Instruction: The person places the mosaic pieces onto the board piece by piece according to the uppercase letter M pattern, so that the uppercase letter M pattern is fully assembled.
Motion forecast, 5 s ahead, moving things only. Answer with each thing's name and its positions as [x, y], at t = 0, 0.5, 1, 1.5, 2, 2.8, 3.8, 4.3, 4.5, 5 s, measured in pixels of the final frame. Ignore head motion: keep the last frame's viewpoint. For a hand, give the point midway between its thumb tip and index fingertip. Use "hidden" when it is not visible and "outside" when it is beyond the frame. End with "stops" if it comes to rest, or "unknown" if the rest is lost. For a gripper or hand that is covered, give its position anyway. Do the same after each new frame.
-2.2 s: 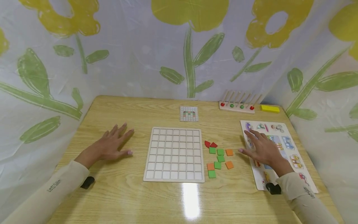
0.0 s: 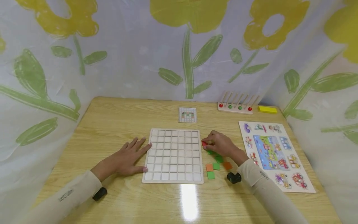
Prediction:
red quarter-circle tile: [204, 144] [204, 144] [205, 141] [206, 142] [202, 143] [197, 143] [188, 142] [180, 143] [177, 144] [170, 145]
right hand: [198, 144] [197, 145] [197, 142] [196, 145] [193, 145] [189, 144] [181, 143] [175, 144] [171, 144] [166, 145]

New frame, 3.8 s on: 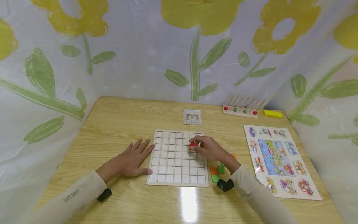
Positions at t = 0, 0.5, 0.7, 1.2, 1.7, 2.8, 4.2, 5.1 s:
red quarter-circle tile: [192, 144] [185, 145] [181, 145] [175, 146] [171, 145] [166, 147] stops
right hand: [186, 145] [179, 146] [176, 146] [171, 146] [167, 144] [162, 147] stops

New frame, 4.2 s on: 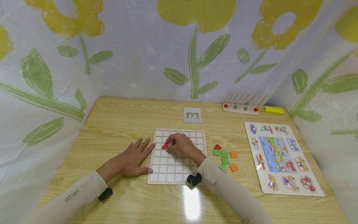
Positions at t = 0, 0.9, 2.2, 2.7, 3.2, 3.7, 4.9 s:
right hand: [162, 147] [162, 146] [197, 142] [206, 146] [209, 152] [209, 153] [206, 152]

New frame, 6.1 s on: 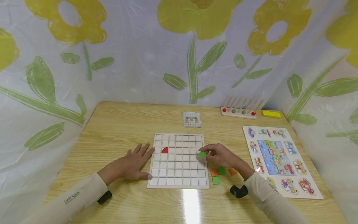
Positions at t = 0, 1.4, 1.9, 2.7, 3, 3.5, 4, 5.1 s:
green square tile: [202, 155] [192, 153] [191, 153] [185, 151] [183, 150] [181, 150] [178, 150] [174, 150]
right hand: [196, 154] [187, 154] [186, 153] [180, 151] [179, 150] [177, 149] [173, 149] [170, 150]

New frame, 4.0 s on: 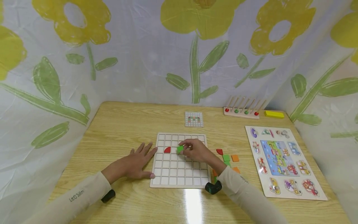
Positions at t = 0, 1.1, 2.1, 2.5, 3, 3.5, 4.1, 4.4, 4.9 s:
right hand: [176, 148] [173, 149] [171, 149] [170, 149] [170, 150] [170, 150] [170, 150] [174, 148] [185, 149]

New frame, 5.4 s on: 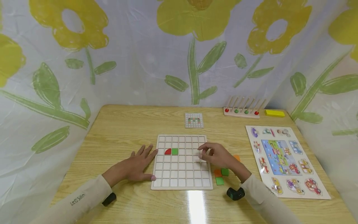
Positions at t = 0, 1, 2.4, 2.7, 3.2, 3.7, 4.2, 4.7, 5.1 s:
orange square tile: [237, 157] hidden [237, 158] [237, 158] [238, 155] [231, 151] [225, 149] [217, 149] [212, 150]
right hand: [194, 152] [221, 152] [231, 157] [231, 157] [231, 154] [224, 149] [218, 149] [210, 149] [206, 150]

